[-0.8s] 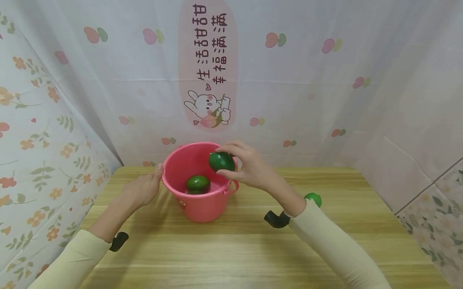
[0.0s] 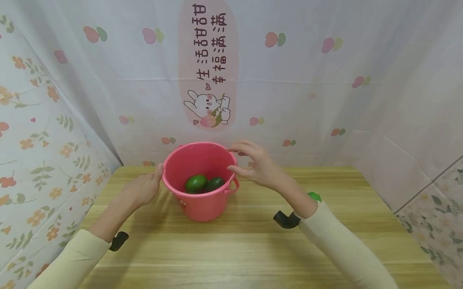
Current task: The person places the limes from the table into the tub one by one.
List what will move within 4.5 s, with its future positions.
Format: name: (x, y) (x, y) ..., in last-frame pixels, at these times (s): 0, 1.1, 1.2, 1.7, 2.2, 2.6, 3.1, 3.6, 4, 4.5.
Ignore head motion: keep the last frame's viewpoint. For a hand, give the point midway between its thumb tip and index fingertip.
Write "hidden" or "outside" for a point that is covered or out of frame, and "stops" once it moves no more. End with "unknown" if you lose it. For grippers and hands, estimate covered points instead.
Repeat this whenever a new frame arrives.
right hand: (229, 161) (264, 169) (266, 170) (279, 173) (287, 175) (294, 178) (300, 187) (302, 193) (305, 201) (307, 204)

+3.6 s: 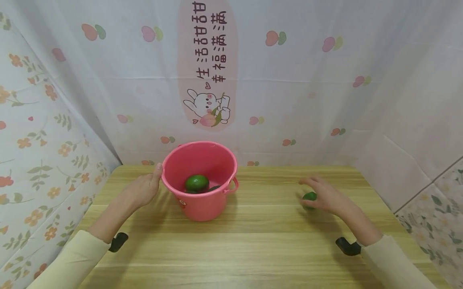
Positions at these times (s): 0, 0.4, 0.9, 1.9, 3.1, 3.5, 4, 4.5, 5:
small bright green lime: (310, 200) (310, 200) (309, 200) (305, 198) (297, 193) (293, 191) (289, 187) (284, 181) (279, 177)
right hand: (302, 193) (305, 201) (307, 204) (302, 201) (294, 197) (291, 195) (285, 190) (279, 185) (275, 183)

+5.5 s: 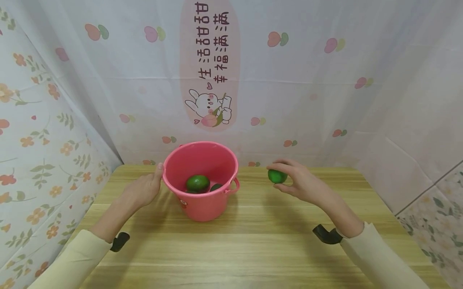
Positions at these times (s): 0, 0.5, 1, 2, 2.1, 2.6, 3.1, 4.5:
small bright green lime: (277, 175) (271, 172) (267, 168) (253, 163) (252, 163) (246, 162) (240, 161) (228, 159)
right hand: (273, 180) (267, 176) (263, 173) (249, 167) (247, 167) (241, 167) (234, 167) (223, 164)

